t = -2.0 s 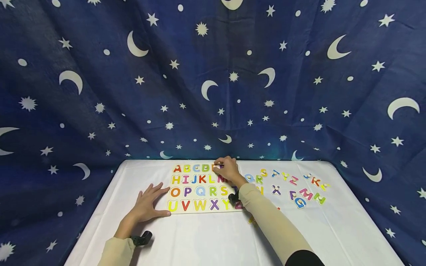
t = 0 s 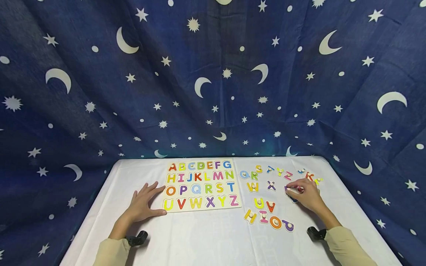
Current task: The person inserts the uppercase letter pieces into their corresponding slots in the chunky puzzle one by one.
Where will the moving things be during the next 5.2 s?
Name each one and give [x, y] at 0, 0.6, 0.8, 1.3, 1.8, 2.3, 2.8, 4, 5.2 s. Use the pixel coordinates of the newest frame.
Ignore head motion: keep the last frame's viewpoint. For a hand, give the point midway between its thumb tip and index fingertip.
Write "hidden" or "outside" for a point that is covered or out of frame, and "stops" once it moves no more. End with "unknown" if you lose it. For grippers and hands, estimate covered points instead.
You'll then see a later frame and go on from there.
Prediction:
purple letter F piece: [288, 190] [288, 190] [289, 190] [283, 181] [256, 167] [228, 165] [217, 164] stops
right hand: [290, 190] [291, 191] [291, 191] [286, 182] [259, 168] [231, 165] [219, 164] [218, 165] [259, 173]

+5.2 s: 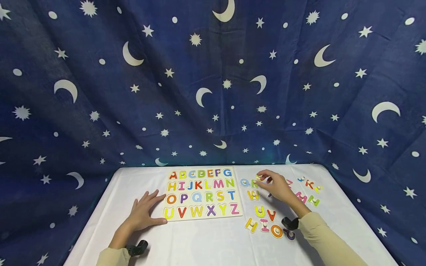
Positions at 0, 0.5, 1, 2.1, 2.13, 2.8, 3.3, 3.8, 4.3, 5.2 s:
blue letter G piece: [296, 205] [296, 205] [296, 204] [289, 197] [287, 195] [250, 177] [228, 172] stops
right hand: [259, 180] [289, 194] [299, 206] [292, 197] [290, 196] [251, 178] [232, 172] [227, 172] stops

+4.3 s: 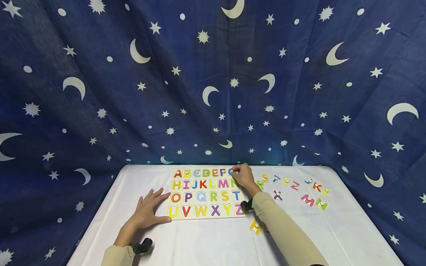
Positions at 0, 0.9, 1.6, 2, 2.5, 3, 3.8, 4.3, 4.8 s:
yellow letter H piece: [256, 227] [256, 227] [256, 227] [256, 227] [256, 227] [255, 225] [255, 225] [244, 208] [225, 191]
right hand: [233, 173] [233, 173] [239, 173] [245, 182] [256, 207] [258, 226] [258, 227] [247, 210] [225, 191]

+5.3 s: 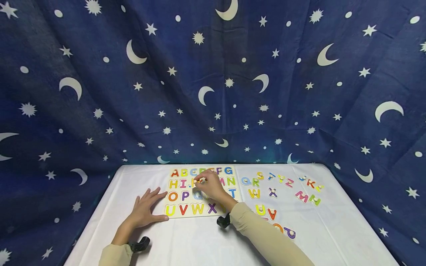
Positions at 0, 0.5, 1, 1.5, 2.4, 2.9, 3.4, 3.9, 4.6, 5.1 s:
yellow letter H piece: [195, 183] [175, 183] stops
right hand: [195, 183] [177, 183] [173, 185] [174, 185] [172, 182] [189, 181] [213, 182] [243, 177] [264, 193] [266, 225]

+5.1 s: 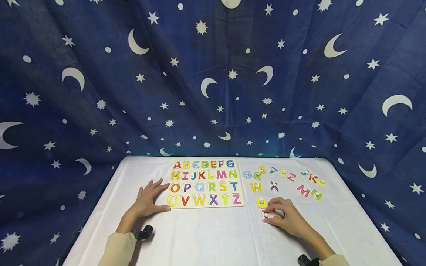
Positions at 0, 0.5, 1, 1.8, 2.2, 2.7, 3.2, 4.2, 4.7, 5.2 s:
pink letter I piece: [266, 216] [266, 216] [263, 206] [216, 174] [199, 175] [186, 176] stops
right hand: [267, 219] [268, 218] [266, 207] [217, 174] [200, 173] [187, 174] [185, 177] [194, 171] [210, 168] [232, 169]

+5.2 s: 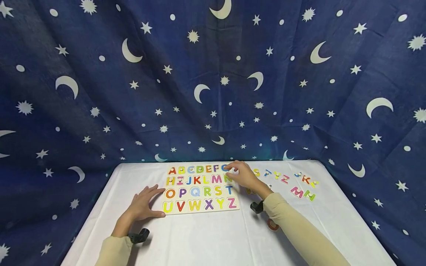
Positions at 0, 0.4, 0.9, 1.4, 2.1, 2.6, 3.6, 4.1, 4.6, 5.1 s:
blue letter J piece: [298, 174] [298, 174] [298, 175] [298, 175] [298, 175] [296, 175] [254, 162] [224, 166] [199, 174] [189, 180]
right hand: [226, 172] [249, 169] [290, 167] [303, 176] [304, 177] [302, 174] [257, 163] [227, 166] [202, 174] [191, 180]

